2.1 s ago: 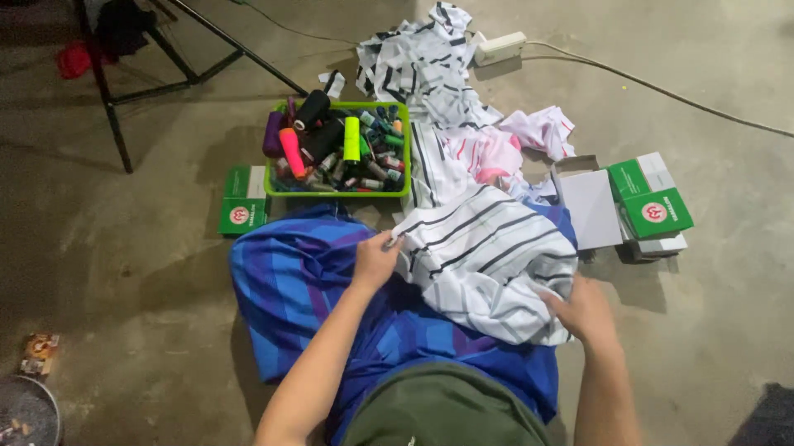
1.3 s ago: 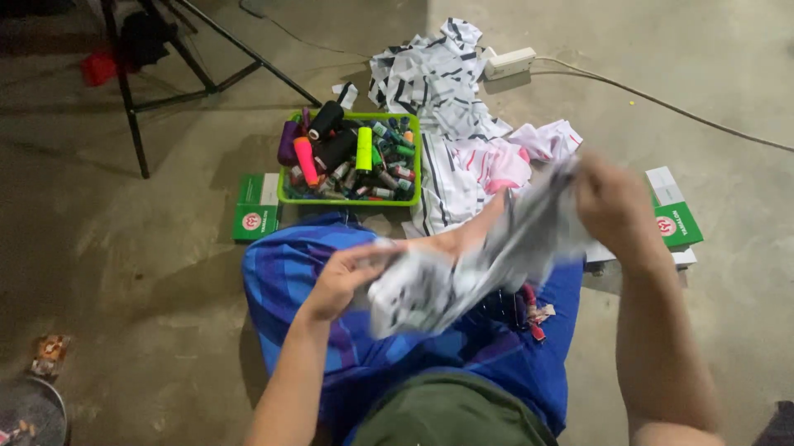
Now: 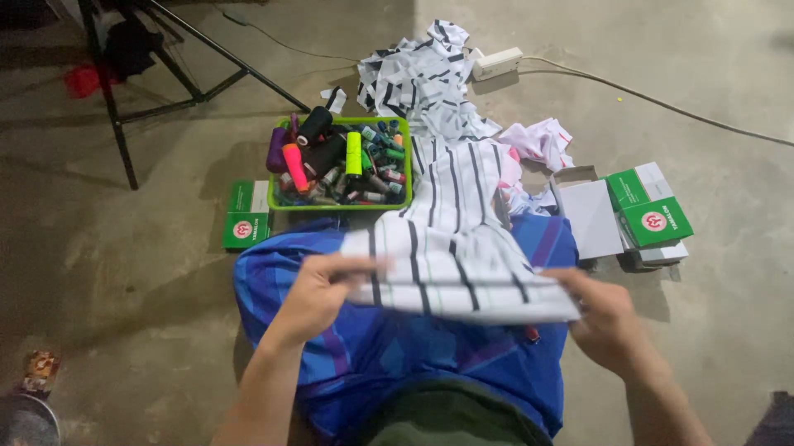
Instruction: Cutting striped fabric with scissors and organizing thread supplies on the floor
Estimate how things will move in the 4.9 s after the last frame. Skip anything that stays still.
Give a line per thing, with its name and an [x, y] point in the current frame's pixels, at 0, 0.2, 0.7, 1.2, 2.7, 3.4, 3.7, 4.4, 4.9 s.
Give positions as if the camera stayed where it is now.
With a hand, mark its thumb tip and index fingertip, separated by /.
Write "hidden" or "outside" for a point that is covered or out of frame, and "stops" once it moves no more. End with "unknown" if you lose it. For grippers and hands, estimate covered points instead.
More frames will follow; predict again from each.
white fabric piece with black stripes: [457, 242] [456, 272] [461, 254] [460, 258] [480, 66] [448, 175] [453, 183] [458, 179] [458, 176]
large black scissors: [512, 296] [512, 296] [512, 296] [512, 296] [512, 296] [512, 296] [512, 296] [512, 296] [486, 298]
left hand: [356, 282]/[385, 264] [341, 335]/[388, 338] [371, 311]/[387, 312] [373, 328]/[408, 307] [352, 15]/outside [396, 267]/[403, 253] [419, 283]/[420, 257] [423, 282]/[424, 259] [420, 280]/[423, 263]
right hand: [556, 304]/[540, 280] [532, 366]/[516, 330] [525, 359]/[534, 336] [537, 346]/[529, 305] [658, 94]/[652, 87] [600, 212]/[586, 194] [566, 271]/[582, 243] [492, 320]/[503, 293] [484, 302]/[517, 258]

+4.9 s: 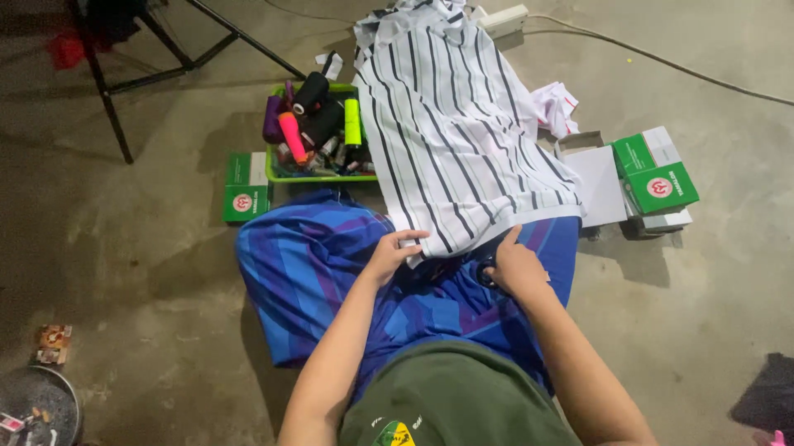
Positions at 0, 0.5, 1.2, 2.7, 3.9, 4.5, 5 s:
white fabric piece with black stripes: [462, 142] [455, 146] [478, 99] [481, 78] [473, 209] [538, 100] [475, 190]
large black scissors: [491, 263] [542, 282] [642, 190] [696, 48] [659, 207] outside [624, 216]
left hand: [423, 249]/[426, 232] [418, 238]/[423, 222] [477, 90]/[492, 49] [348, 71]/[381, 34] [347, 266]/[372, 237] [317, 120]/[339, 53] [352, 248]/[372, 215]
right hand: [487, 270]/[521, 225] [549, 310]/[536, 296] [583, 238]/[608, 227] [650, 114]/[663, 79] [621, 258]/[640, 228] [723, 146]/[772, 110] [594, 262]/[608, 244]

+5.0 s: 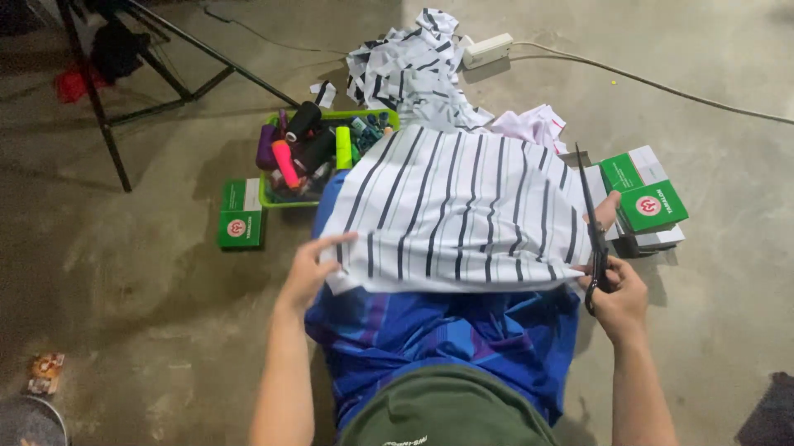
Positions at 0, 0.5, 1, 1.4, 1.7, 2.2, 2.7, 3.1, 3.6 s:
white fabric piece with black stripes: [459, 211] [473, 160] [473, 177] [467, 173] [463, 174] [466, 174] [466, 171] [469, 179] [483, 190]
large black scissors: [594, 235] [668, 163] [572, 179] [544, 201] [540, 207] [553, 214] [549, 206] [568, 201] [598, 206]
left hand: [338, 270]/[357, 237] [340, 123]/[362, 60] [455, 298]/[453, 299] [463, 286]/[458, 281] [467, 291]/[455, 288] [388, 225]/[386, 222] [323, 148]/[312, 145] [451, 215]/[447, 188] [532, 260]/[540, 256]
right hand: [581, 280]/[594, 262] [624, 214]/[655, 192] [548, 226]/[572, 204] [526, 242]/[545, 217] [523, 248]/[542, 226] [537, 257]/[558, 235] [531, 248]/[554, 227] [548, 233]/[554, 228] [558, 266]/[574, 241]

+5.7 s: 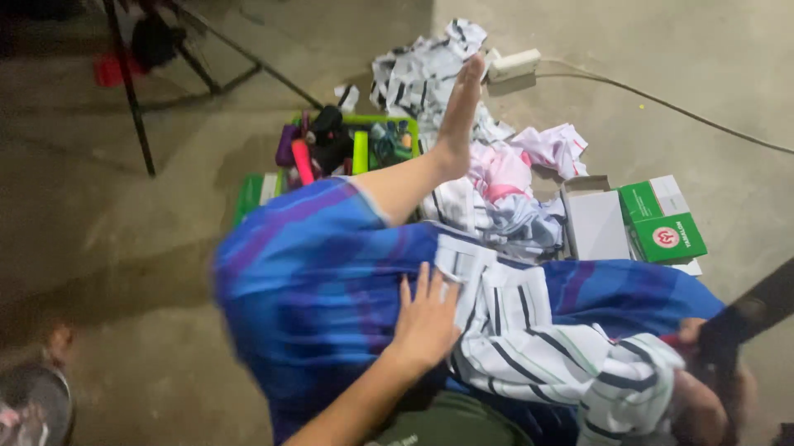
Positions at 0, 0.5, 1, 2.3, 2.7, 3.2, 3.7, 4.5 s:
white fabric piece with black stripes: [552, 347] [540, 353] [537, 355] [499, 344] [470, 351] [495, 357] [490, 344] [496, 346]
large black scissors: [732, 328] [714, 314] [694, 297] [597, 263] [541, 271] [568, 282] [591, 290] [591, 293]
left hand: [456, 330]/[455, 284] [462, 361]/[444, 311] [458, 362]/[428, 350] [439, 326]/[434, 323] [436, 321]/[425, 321] [463, 325]/[444, 324] [448, 297]/[441, 297] [466, 302]/[471, 307]

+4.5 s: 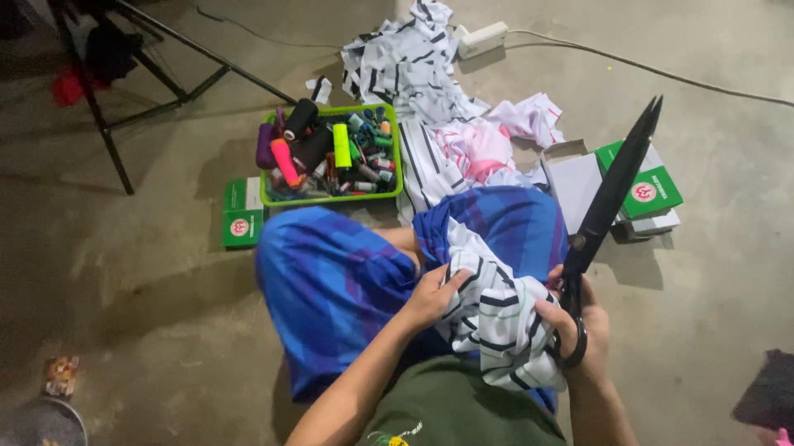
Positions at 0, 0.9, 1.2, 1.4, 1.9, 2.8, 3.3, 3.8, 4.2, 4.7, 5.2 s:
white fabric piece with black stripes: [499, 310] [482, 312] [461, 288] [458, 287] [444, 274] [432, 308] [446, 225] [487, 60] [467, 185] [457, 152] [465, 178]
large black scissors: [583, 245] [566, 244] [582, 233] [567, 232] [544, 233] [507, 298] [584, 190] [582, 184] [580, 180] [634, 107] [590, 159]
left hand: [465, 272]/[470, 277] [440, 268]/[434, 283] [349, 243]/[360, 246] [439, 325]/[432, 327] [365, 250]/[366, 242] [365, 288]/[369, 299] [326, 162]/[316, 171] [326, 66]/[313, 51] [369, 219]/[374, 213] [327, 139]/[331, 138] [360, 195]/[366, 196]
right hand: [542, 301]/[556, 273] [522, 304]/[537, 282] [527, 290]/[547, 271] [502, 301]/[529, 267] [511, 286]/[533, 260] [507, 324]/[516, 306] [561, 189]/[555, 190] unknown

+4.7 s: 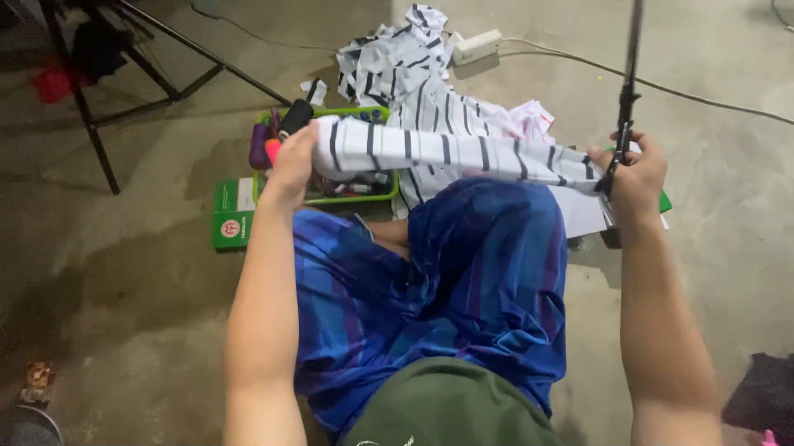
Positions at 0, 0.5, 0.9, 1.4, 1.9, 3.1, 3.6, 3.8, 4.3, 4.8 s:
white fabric piece with black stripes: [453, 149] [460, 176] [467, 184] [448, 171] [453, 204] [455, 212] [462, 155] [494, 95] [469, 167] [468, 173]
large black scissors: [627, 105] [582, 158] [665, 129] [513, 204] [614, 182] [587, 201] [640, 108] [745, 83] [584, 231] [583, 224]
left hand: [322, 134]/[326, 133] [355, 191]/[361, 193] [411, 237]/[417, 231] [445, 239]/[438, 229] [423, 304]/[422, 271] [391, 306]/[391, 297] [358, 149]/[361, 148] [353, 88]/[361, 68] [408, 235]/[409, 238] [411, 229]/[407, 226]
right hand: [588, 154]/[607, 145] [569, 191]/[585, 192] [632, 174]/[664, 164] [494, 231]/[502, 230] [551, 196]/[577, 198] [544, 230]/[567, 233] [594, 149]/[616, 154] [677, 105]/[713, 100] [552, 260]/[575, 247] [544, 272]/[571, 259]

